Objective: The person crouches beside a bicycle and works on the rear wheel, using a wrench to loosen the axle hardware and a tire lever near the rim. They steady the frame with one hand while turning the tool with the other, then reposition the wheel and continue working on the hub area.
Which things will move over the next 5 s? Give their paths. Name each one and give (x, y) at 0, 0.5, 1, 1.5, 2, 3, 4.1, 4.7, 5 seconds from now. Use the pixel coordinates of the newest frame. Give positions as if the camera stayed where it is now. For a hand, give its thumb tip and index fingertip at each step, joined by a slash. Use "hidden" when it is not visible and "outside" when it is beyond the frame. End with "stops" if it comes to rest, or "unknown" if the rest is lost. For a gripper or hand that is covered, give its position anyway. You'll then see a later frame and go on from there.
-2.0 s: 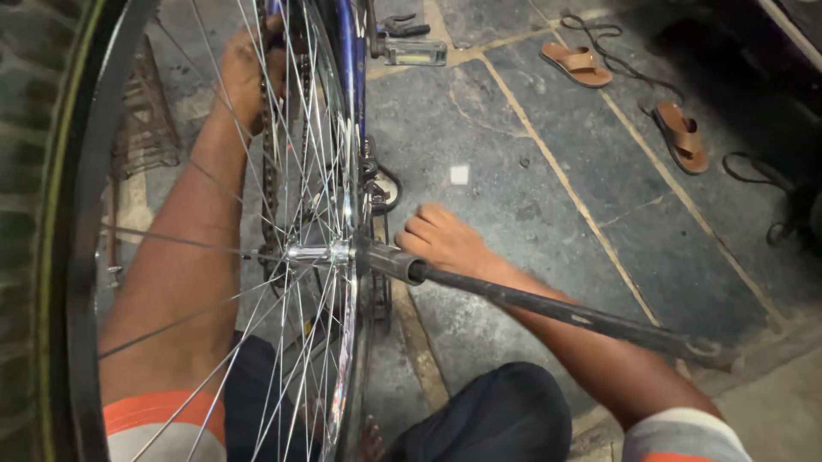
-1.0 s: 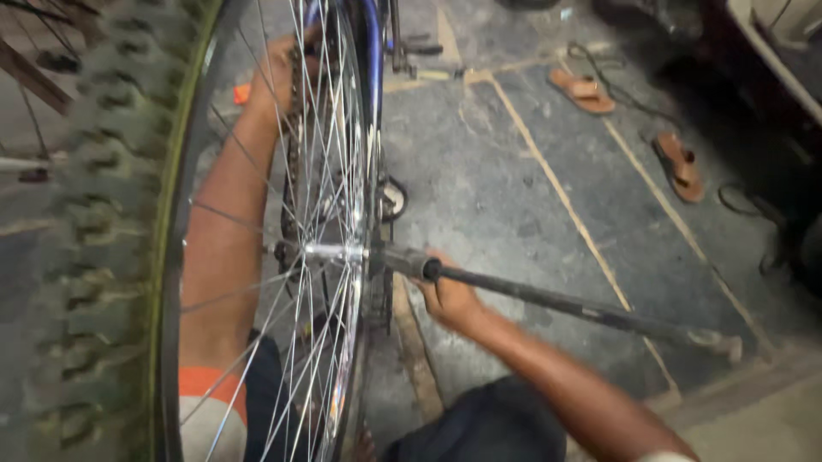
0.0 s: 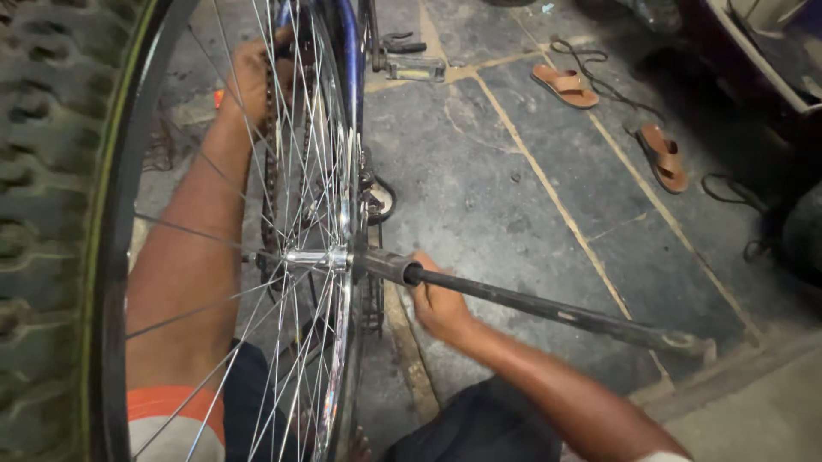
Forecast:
silver offset ring wrench: (417, 293) (398, 195) (415, 291) (402, 172) (408, 347) (411, 349) (415, 339) (421, 174) (405, 277)
blue bicycle: (315, 195) (310, 199) (316, 192) (315, 196) (320, 192) (326, 187) (328, 184) (336, 180) (331, 175)
left hand: (301, 53)/(316, 29) (297, 63)/(303, 25) (311, 61)/(316, 31) (266, 32)/(315, 18) (324, 42)/(332, 25) (289, 2)/(320, 0) (287, 12)/(317, 21) (279, 87)/(287, 78) (288, 46)/(286, 30)
right hand: (405, 274)/(405, 269) (385, 255)/(378, 239) (408, 272)/(405, 273) (398, 237)/(386, 234) (391, 276)/(390, 303) (390, 262)/(387, 272) (398, 282)/(400, 287) (416, 224)/(409, 217) (403, 244)/(403, 255)

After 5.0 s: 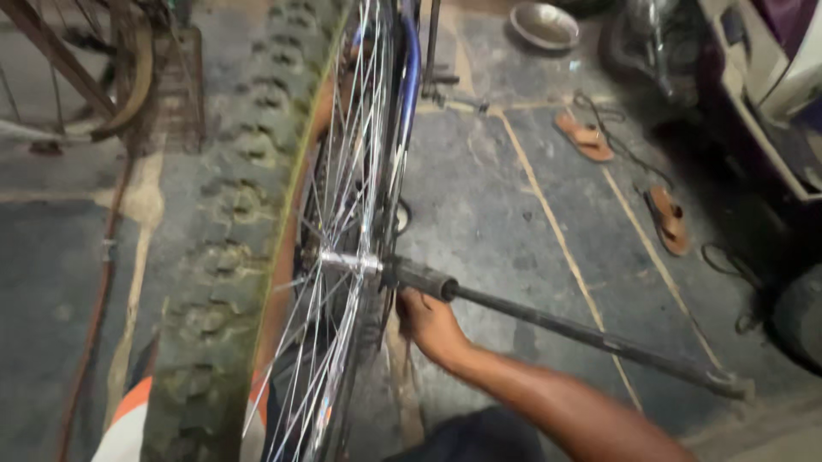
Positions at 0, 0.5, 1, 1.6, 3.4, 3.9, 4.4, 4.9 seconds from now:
silver offset ring wrench: (408, 308) (421, 274) (425, 233) (432, 375) (243, 99) (278, 214) outside (243, 460)
blue bicycle: (353, 195) (349, 202) (347, 205) (345, 190) hidden (357, 173) (323, 134) (321, 126)
left hand: (340, 69)/(340, 54) (349, 43)/(375, 21) (360, 38)/(376, 47) (360, 49)/(370, 43) (255, 106)/(263, 100) (277, 229)/(289, 240) outside outside
right hand: (412, 275)/(409, 285) (410, 285)/(418, 279) (400, 279)/(399, 265) (422, 318)/(422, 338) unknown

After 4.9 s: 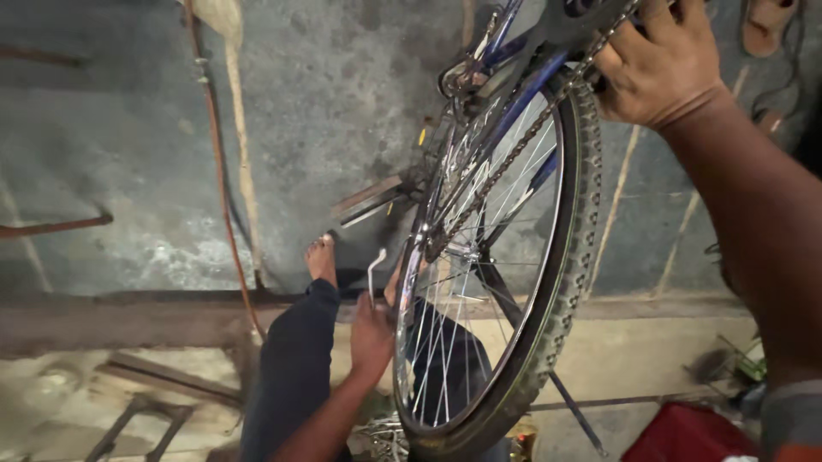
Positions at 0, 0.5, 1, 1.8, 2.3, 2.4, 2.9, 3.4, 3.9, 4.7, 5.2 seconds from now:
silver offset ring wrench: (372, 289) (385, 274) (406, 192) (413, 193) (371, 287) (365, 287) (308, 231) (492, 401) (473, 302) (448, 281) (539, 293)
blue bicycle: (495, 173) (505, 175) (513, 176) (532, 150) (532, 149) (538, 147) (544, 152) (544, 152) (544, 183) (525, 168) (512, 175)
left hand: (382, 305)/(378, 302) (383, 305)/(384, 287) (419, 154)/(417, 148) (423, 181)/(417, 165) (384, 322)/(360, 336) (380, 323)/(356, 342) (322, 277)/(322, 300) (471, 184)/(542, 121) (512, 82)/(631, 70) (489, 87)/(588, 97) (483, 77)/(590, 73)

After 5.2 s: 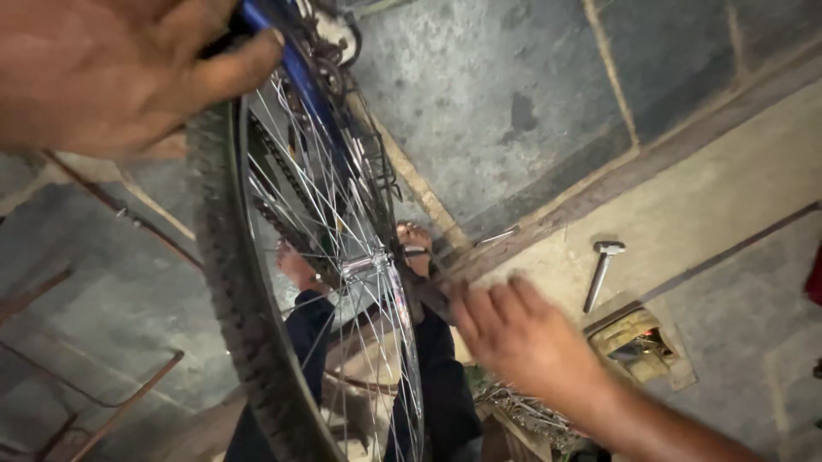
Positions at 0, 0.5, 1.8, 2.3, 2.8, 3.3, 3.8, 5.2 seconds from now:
silver offset ring wrench: (439, 272) (438, 273) (549, 245) (464, 255) (472, 275) (450, 285) (414, 232) (446, 285)
blue bicycle: (302, 193) (300, 180) (300, 171) (304, 173) (304, 182) (301, 176) (290, 164) (295, 173)
left hand: (162, 144)/(258, 36) (205, 154)/(272, 26) (236, 148)/(265, 15) (239, 154)/(264, 20) (233, 150)/(247, 17) (232, 149)/(256, 13) (219, 150)/(255, 16) (175, 85)/(205, 18)
right hand: (476, 327)/(458, 284) (471, 326)/(471, 306) (507, 315)/(501, 309) (470, 309)/(467, 302) (497, 326)/(493, 293) (471, 331)/(471, 320) (394, 209)/(425, 206) (477, 325)/(481, 339)

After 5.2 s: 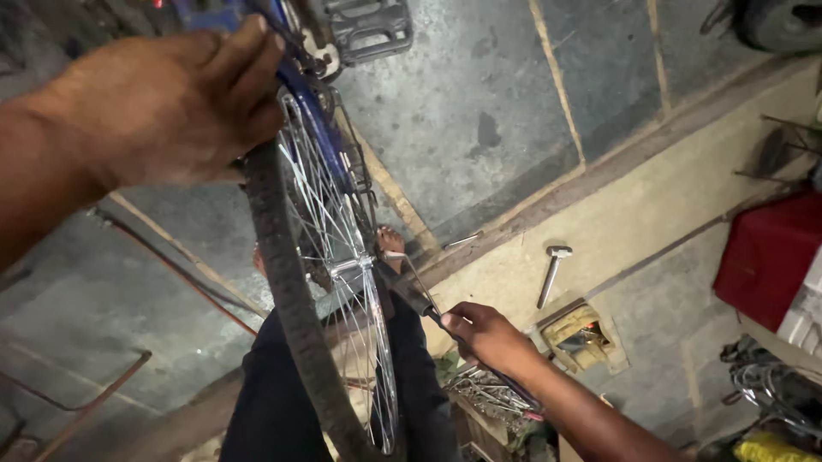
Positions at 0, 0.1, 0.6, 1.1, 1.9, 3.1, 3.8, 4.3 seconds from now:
silver offset ring wrench: (421, 285) (421, 286) (415, 261) (415, 299) (419, 284) (415, 280) (392, 202) (398, 189)
blue bicycle: (306, 190) (306, 190) (305, 185) (293, 194) (306, 190) (304, 183) (289, 172) (303, 158)
left hand: (213, 117)/(245, 68) (222, 136)/(249, 75) (227, 139)/(255, 82) (221, 129)/(252, 81) (222, 135)/(252, 71) (241, 168)/(249, 85) (230, 146)/(241, 93) (248, 164)/(287, 99)
right hand: (446, 319)/(449, 331) (444, 319)/(449, 329) (395, 270)/(412, 264) (420, 314)/(427, 324) (442, 338)/(450, 328) (431, 316)/(438, 317) (403, 107)/(407, 87) (401, 136)/(397, 128)

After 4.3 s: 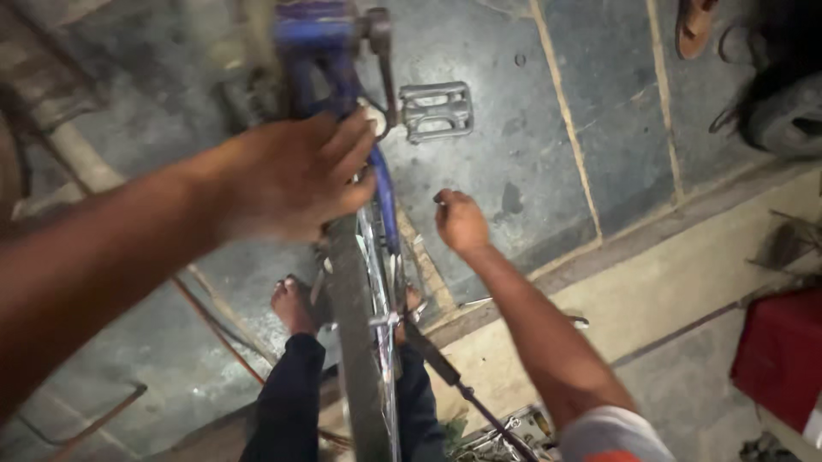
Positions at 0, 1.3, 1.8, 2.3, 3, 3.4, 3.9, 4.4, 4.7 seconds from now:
silver offset ring wrench: (430, 250) hidden hidden hidden hidden (427, 277) (508, 275) (264, 409) (323, 340)
blue bicycle: (353, 218) (373, 183) (368, 187) (379, 182) (362, 219) (362, 219) (362, 219) (362, 219) (365, 235)
small dark flat tool: hidden (300, 398) (334, 373) (335, 381) (307, 254) (306, 249) (267, 374) (233, 351) (283, 172)
left hand: (314, 224)/(360, 173) (315, 400)/(315, 382) (339, 380)/(341, 368) (341, 387)/(340, 375) (326, 241)/(330, 239) (324, 240)/(332, 244) (287, 368)/(280, 350) (286, 406)/(285, 357) (332, 348)/(325, 334)
right hand: (438, 202)/(435, 195) outside (459, 184)/(467, 168) outside (470, 255)/(462, 218) (449, 290)/(433, 267) (507, 270)/(496, 262) (288, 448)/(211, 412) (323, 216)/(320, 202)

